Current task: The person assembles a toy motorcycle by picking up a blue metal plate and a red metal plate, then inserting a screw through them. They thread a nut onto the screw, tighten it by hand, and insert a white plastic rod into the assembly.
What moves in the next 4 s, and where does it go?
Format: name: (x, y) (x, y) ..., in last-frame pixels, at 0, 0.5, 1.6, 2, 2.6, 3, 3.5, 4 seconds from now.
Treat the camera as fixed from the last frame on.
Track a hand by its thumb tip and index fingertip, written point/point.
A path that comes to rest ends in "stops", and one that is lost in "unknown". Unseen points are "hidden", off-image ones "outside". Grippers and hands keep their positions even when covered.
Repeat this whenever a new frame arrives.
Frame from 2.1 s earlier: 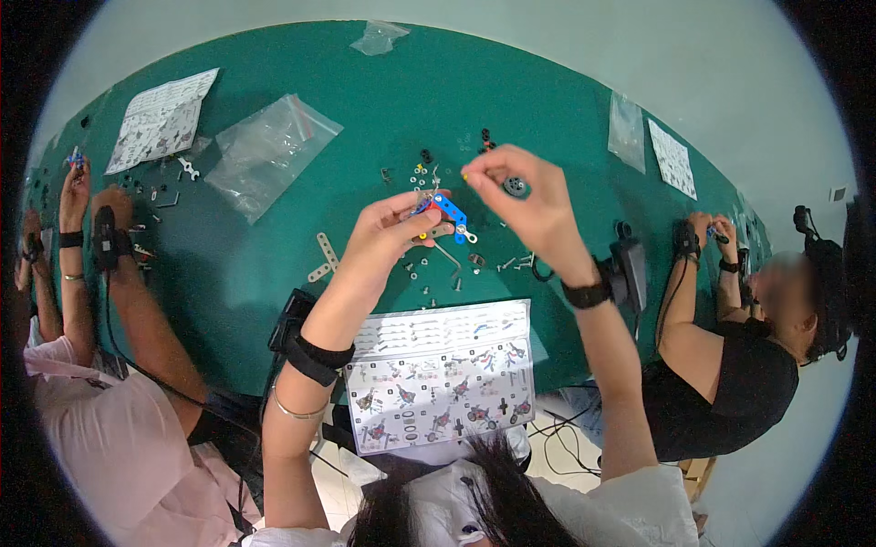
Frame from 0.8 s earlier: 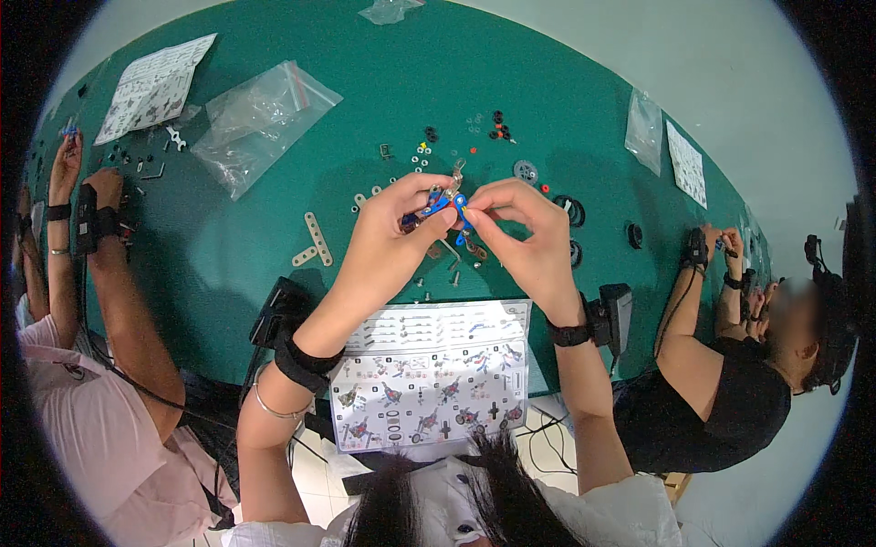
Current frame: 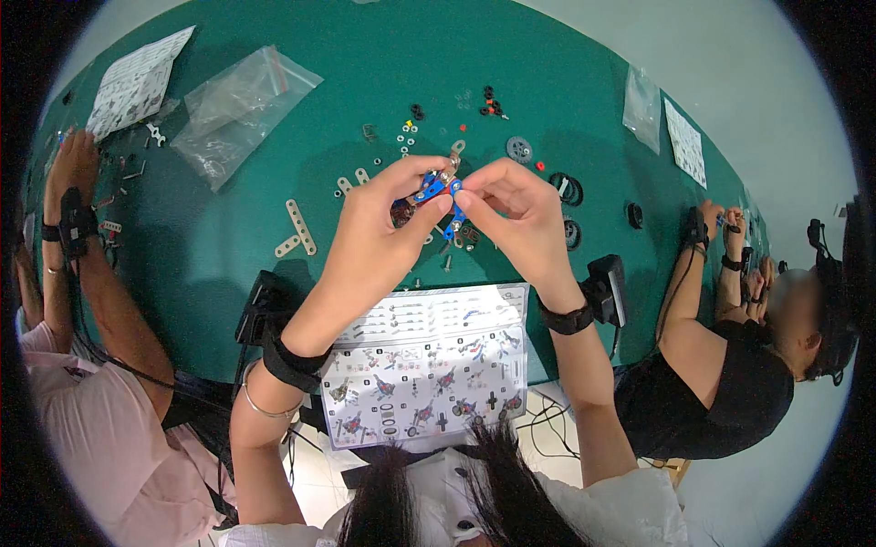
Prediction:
small yellow plastic nut: (457, 193) (455, 195) (450, 185) (446, 185) (443, 180) (445, 186) (449, 186) (452, 198)
left hand: (447, 202)/(449, 167) (447, 198)/(449, 172) (427, 228)/(446, 158) (429, 224)/(442, 159) (434, 232)/(442, 156) (431, 239)/(444, 159) (429, 233)/(447, 156) (427, 244)/(454, 171)
right hand: (460, 200)/(463, 192) (460, 209)/(461, 212) (454, 213)/(452, 230) (448, 214)/(448, 227) (440, 222)/(441, 217) (451, 217)/(446, 216) (433, 229)/(432, 212) (439, 219)/(443, 223)

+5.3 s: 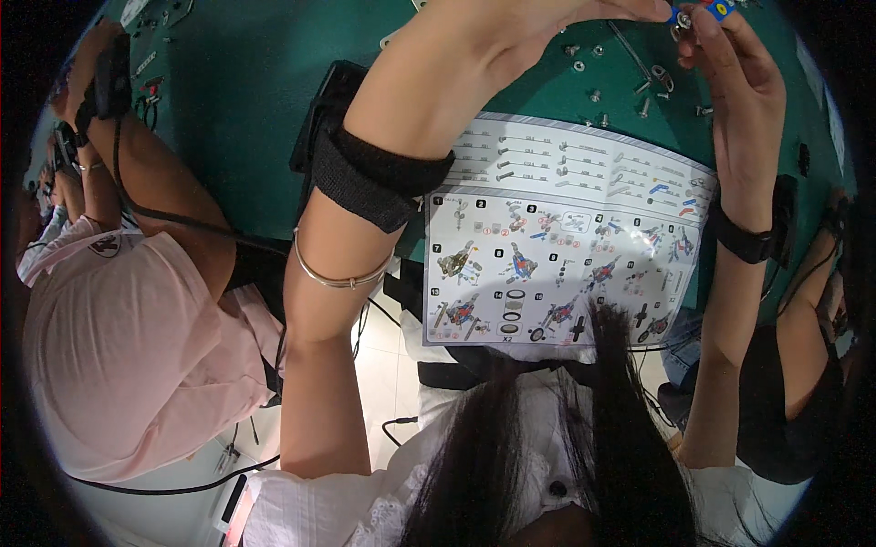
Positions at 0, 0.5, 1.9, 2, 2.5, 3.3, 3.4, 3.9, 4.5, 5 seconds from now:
partly built toy motorcycle of blue, red and silver plates: (701, 8) (712, 12) (689, 13) (691, 14) (700, 8) outside outside (692, 2) stops
small yellow plastic nut: (721, 8) (732, 14) (704, 12) (708, 16) (714, 8) (700, 5) (704, 9) stops
left hand: (669, 3)/outside outside/(678, 23) (658, 22)/(652, 23) (662, 23)/(653, 25) (670, 22)/(658, 25) (649, 17)/(634, 13) (651, 18)/(639, 17) (671, 22)/(664, 24) (673, 16)/(653, 14) (668, 17)/(658, 16)
right hand: (697, 9)/(688, 19) (704, 10)/(703, 23) (668, 9)/(659, 14) (670, 11)/(662, 17) (680, 12)/(671, 2) (686, 42)/(655, 4) (696, 38)/(668, 9) (702, 40)/(686, 16) (684, 19)/(672, 16) (680, 22)/(673, 21)

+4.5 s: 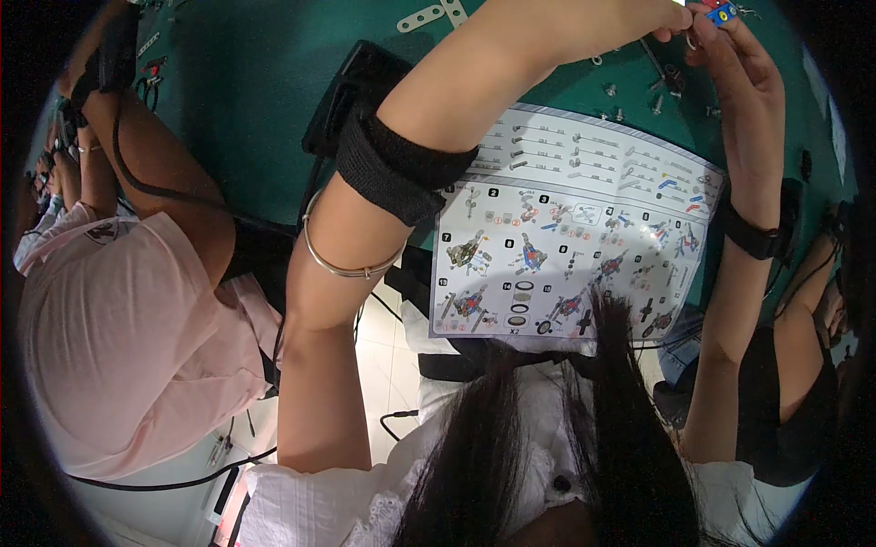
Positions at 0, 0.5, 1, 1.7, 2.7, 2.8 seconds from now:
partly built toy motorcycle of blue, red and silver plates: (708, 8) (705, 9) (708, 13) (712, 16) (724, 16) (724, 17)
left hand: (688, 16)/(668, 12) (682, 17)/(672, 15) (681, 18)/(669, 16) outside/(680, 12) (692, 12)/(672, 17) (692, 12)/(673, 16)

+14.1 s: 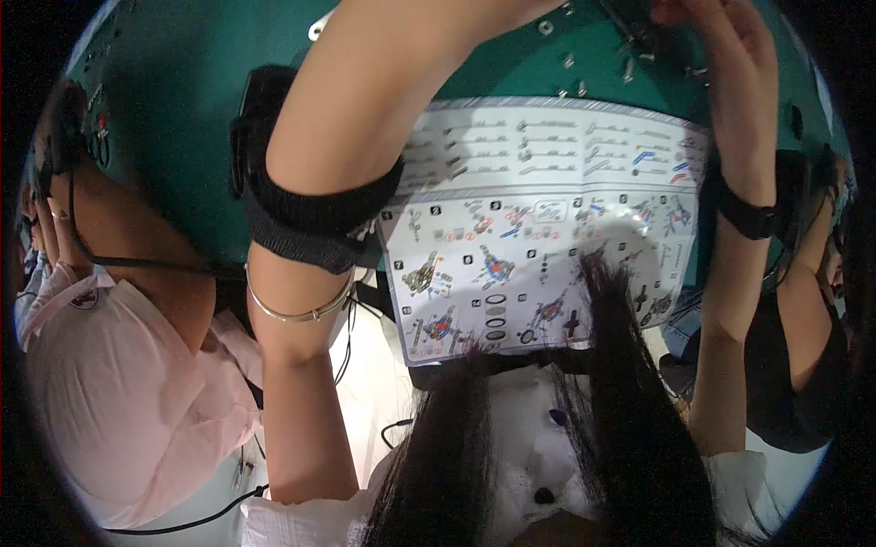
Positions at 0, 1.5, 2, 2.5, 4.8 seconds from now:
right hand: outside (359, 43)/(343, 31) (353, 23)/(346, 17) unknown

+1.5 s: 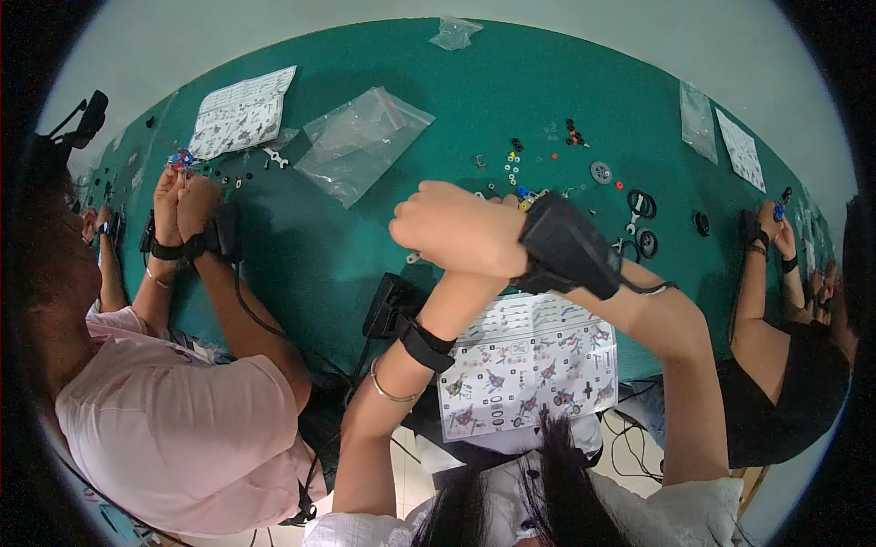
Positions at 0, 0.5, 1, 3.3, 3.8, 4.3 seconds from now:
left hand: (516, 235)/(505, 214) (524, 245)/(517, 212) (520, 199)/(509, 184) (500, 174)/(498, 173) (525, 169)/(525, 174) (535, 175)/(533, 177)
right hand: (414, 258)/(404, 248) (406, 240)/(401, 234) (564, 167)/(560, 157) (534, 249)/(532, 241) (535, 241)/(532, 230) (537, 253)/(540, 244)

